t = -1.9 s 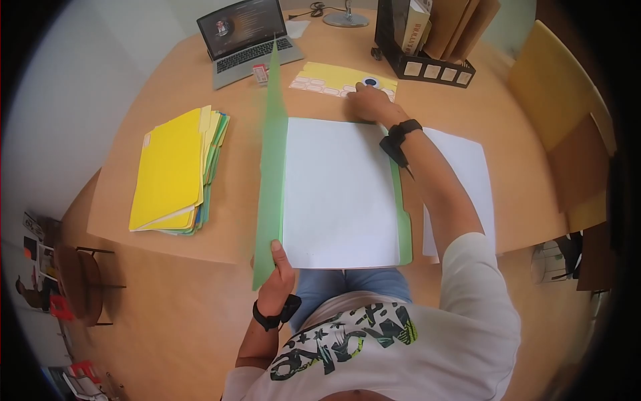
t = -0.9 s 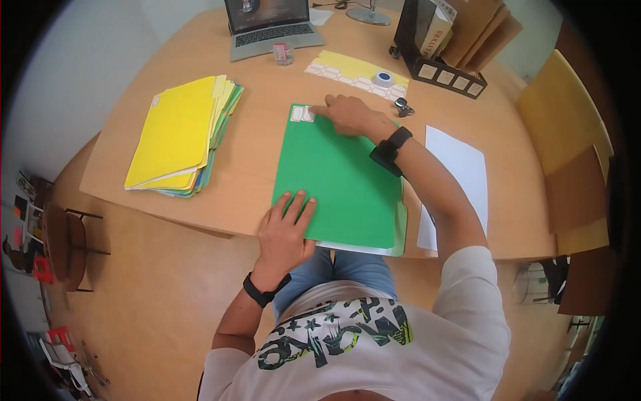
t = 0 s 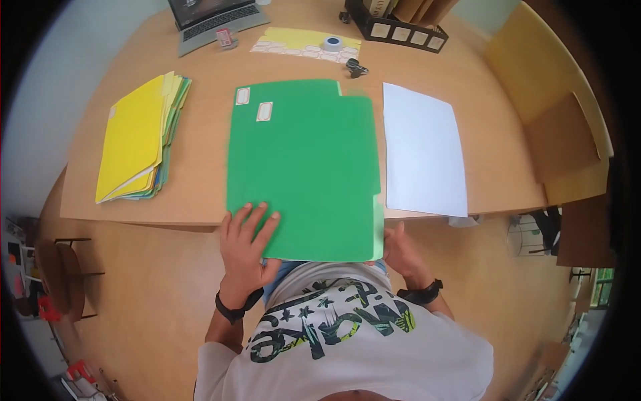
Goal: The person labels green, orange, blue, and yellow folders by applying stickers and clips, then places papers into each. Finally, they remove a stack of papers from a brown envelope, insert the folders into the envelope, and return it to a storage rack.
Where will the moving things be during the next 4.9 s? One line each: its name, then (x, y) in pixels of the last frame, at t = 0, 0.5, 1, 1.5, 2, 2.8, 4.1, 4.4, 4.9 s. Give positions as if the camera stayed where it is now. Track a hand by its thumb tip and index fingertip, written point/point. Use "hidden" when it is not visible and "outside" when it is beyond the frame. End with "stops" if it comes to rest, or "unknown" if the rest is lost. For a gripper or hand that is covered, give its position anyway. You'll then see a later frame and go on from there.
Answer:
green folder: (311, 175) (296, 179) (121, 127) (131, 138) stops
green folder: (285, 88) (285, 88) (285, 88) (285, 88) (285, 88) (285, 88) (262, 151) stops
white paper sheet: (425, 152) (425, 152) (425, 152) (425, 152) (412, 162) (450, 114) (315, 154) (315, 153) (319, 158)
left hand: (275, 247)/(270, 214) (255, 250)/(264, 239) (95, 192)/(91, 184) (224, 200)/(202, 172) (300, 225)/(295, 193) (298, 222)/(290, 190) (243, 205)/(243, 194) (245, 204)/(245, 192) (253, 205)/(249, 190)
right hand: (399, 221)/(361, 235) (354, 250)/(345, 241) (340, 255)/(328, 230) (414, 215)/(430, 178) (435, 216)/(437, 187) (461, 157)/(454, 140) (323, 219)/(304, 190) (316, 222)/(302, 189) (373, 90)/(376, 70)

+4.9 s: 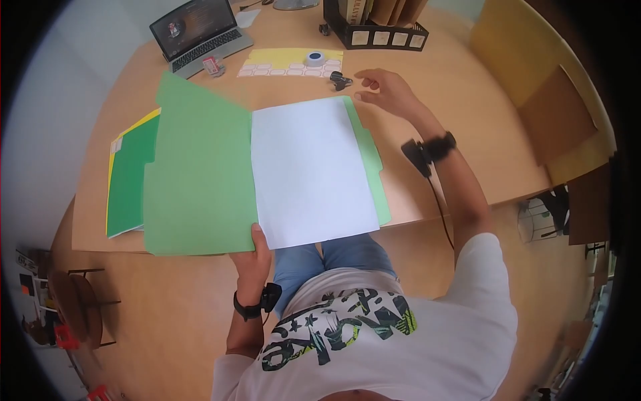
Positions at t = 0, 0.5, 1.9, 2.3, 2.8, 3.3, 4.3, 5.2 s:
green folder: (255, 175) (254, 193) (254, 194) (253, 191) (278, 177) (294, 183) (287, 167) (287, 176)
white paper sheet: (312, 172) (312, 172) (312, 172) (312, 172) (311, 245) (320, 257) (314, 243) (325, 244)
black staple remover: (340, 80) (331, 77) (273, 110) (271, 118) (308, 85) (313, 84) hidden (325, 90)
left hand: (254, 227)/(249, 214) (244, 250)/(242, 238) (250, 256)/(246, 244) (246, 254)/(246, 245) (261, 255)/(264, 222) (274, 253)/(278, 224) (271, 236)/(270, 208) (280, 245)/(274, 212)
right hand: (358, 101)/(358, 80) (333, 86)/(337, 84) (280, 109)/(280, 106) (276, 114)/(276, 114) (316, 83)/(319, 89) (320, 86)/(318, 83) (287, 77)/(280, 75) (271, 127)/(254, 125)

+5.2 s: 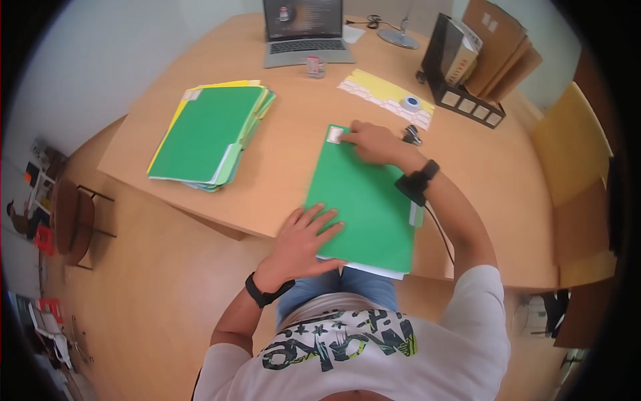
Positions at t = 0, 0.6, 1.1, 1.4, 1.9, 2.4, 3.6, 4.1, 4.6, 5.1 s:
green folder: (363, 198) (244, 114) (206, 131) (203, 133) (221, 127) (227, 129) (227, 136) stops
stack of colored folders: (210, 136) (210, 136) (210, 136) (210, 136) (228, 132) (234, 135) (231, 142) stops
bunch of brown envelopes: (503, 55) (503, 55) (503, 55) (503, 55) (503, 55) (503, 55) (503, 59) (497, 49) (555, 72) (456, 217)
left hand: (333, 256)/(341, 225) (175, 134)/(183, 111) (163, 172)/(177, 150) (160, 142)/(161, 142) (174, 148)/(178, 151) (184, 150)/(181, 145) (415, 211)/(423, 197) (414, 209)/(423, 197) (415, 202)/(421, 186) (387, 192)/(388, 179)
right hand: (359, 148)/(343, 139) (397, 144)/(387, 137) (292, 158)/(288, 158) (259, 138)/(258, 144) (255, 147)/(266, 127) (265, 150)/(277, 131) (504, 71)/(529, 90) (500, 62)/(505, 62) (562, 96)/(565, 94) (465, 262)/(471, 244)

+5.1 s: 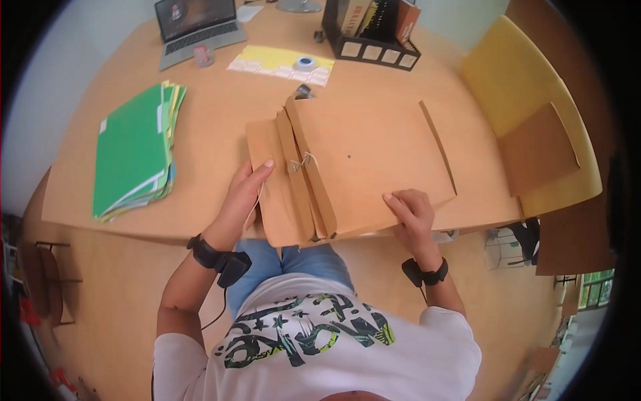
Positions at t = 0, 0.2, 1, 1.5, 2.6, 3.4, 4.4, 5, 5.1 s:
bunch of brown envelopes: (356, 168) (342, 178) (324, 173) (301, 172) (342, 173) (363, 173) (362, 199) stops
stack of white papers: hidden hidden hidden (290, 180) (311, 179) (291, 215) (253, 89) (387, 162) (386, 177)
left hand: (269, 161)/(275, 147) (249, 181)/(235, 156) (290, 245)/(288, 233) (276, 215)/(282, 193) (319, 165)/(322, 157) (314, 160)/(318, 153) (120, 104)/(141, 93) (326, 139)/(331, 124) (326, 137)/(332, 130)
right hand: (390, 214)/(390, 194) (354, 246)/(362, 198) (307, 189)/(314, 145) (342, 178)/(329, 125) (322, 195)/(310, 159) (443, 161)/(440, 159) (468, 142)/(448, 130) (441, 182)/(435, 163) (444, 180)/(433, 163)

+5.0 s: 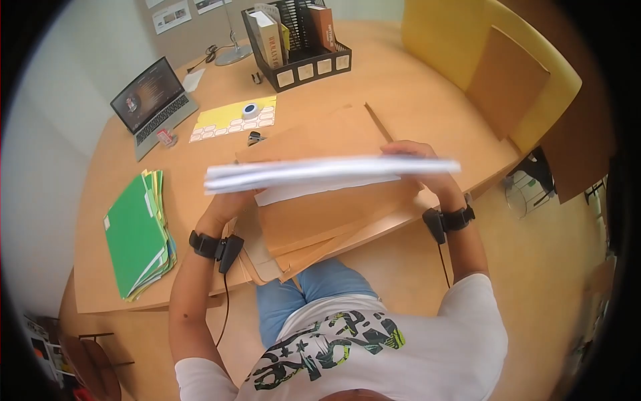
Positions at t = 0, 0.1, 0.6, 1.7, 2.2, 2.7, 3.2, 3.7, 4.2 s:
stack of white papers: (330, 175) (333, 190) (343, 148) (265, 128) (113, 152) (403, 264) (422, 262) (443, 249) (415, 286)
brown envelope: (506, 82) (506, 82) (506, 82) (478, 60) (333, 176) (320, 174) (320, 174) (320, 174) (324, 161)
left hand: (268, 179)/(271, 163) (265, 178)/(272, 169) (274, 171)/(273, 153) (209, 193)/(213, 183) (136, 238)/(135, 212) (349, 278)/(355, 256) (374, 251)/(370, 225) (351, 231)/(348, 215) (344, 224)/(335, 214)
right hand: (396, 168)/(385, 152) (396, 165)/(381, 154) (400, 150)/(389, 136) (499, 73)/(499, 73) (395, 165)/(376, 161) (488, 304)/(467, 249) (448, 303)/(447, 284) (454, 300)/(456, 284) (456, 317)/(452, 294)

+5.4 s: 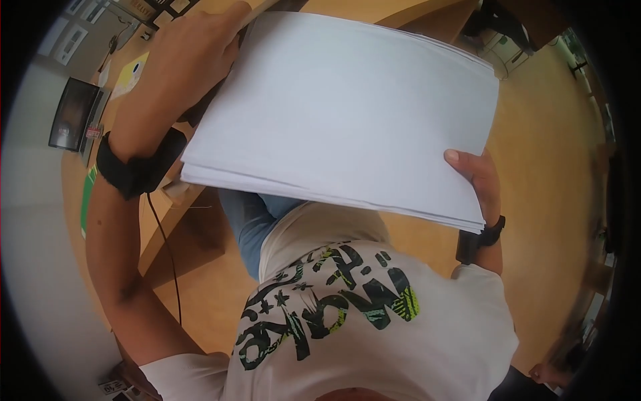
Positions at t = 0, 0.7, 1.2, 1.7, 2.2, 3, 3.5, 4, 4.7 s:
stack of white papers: (351, 120) (353, 88) (241, 36) (162, 20) hidden hidden hidden hidden hidden
brown envelope: (235, 25) (237, 37) (236, 28) (175, 10) outside outside outside outside outside
left hand: (233, 32)/(236, 17) (295, 50)/(291, 37) (285, 58)/(284, 41) unknown
right hand: (452, 153)/(440, 125) (338, 95)/(331, 73) (284, 36)/(278, 36) outside outside unknown

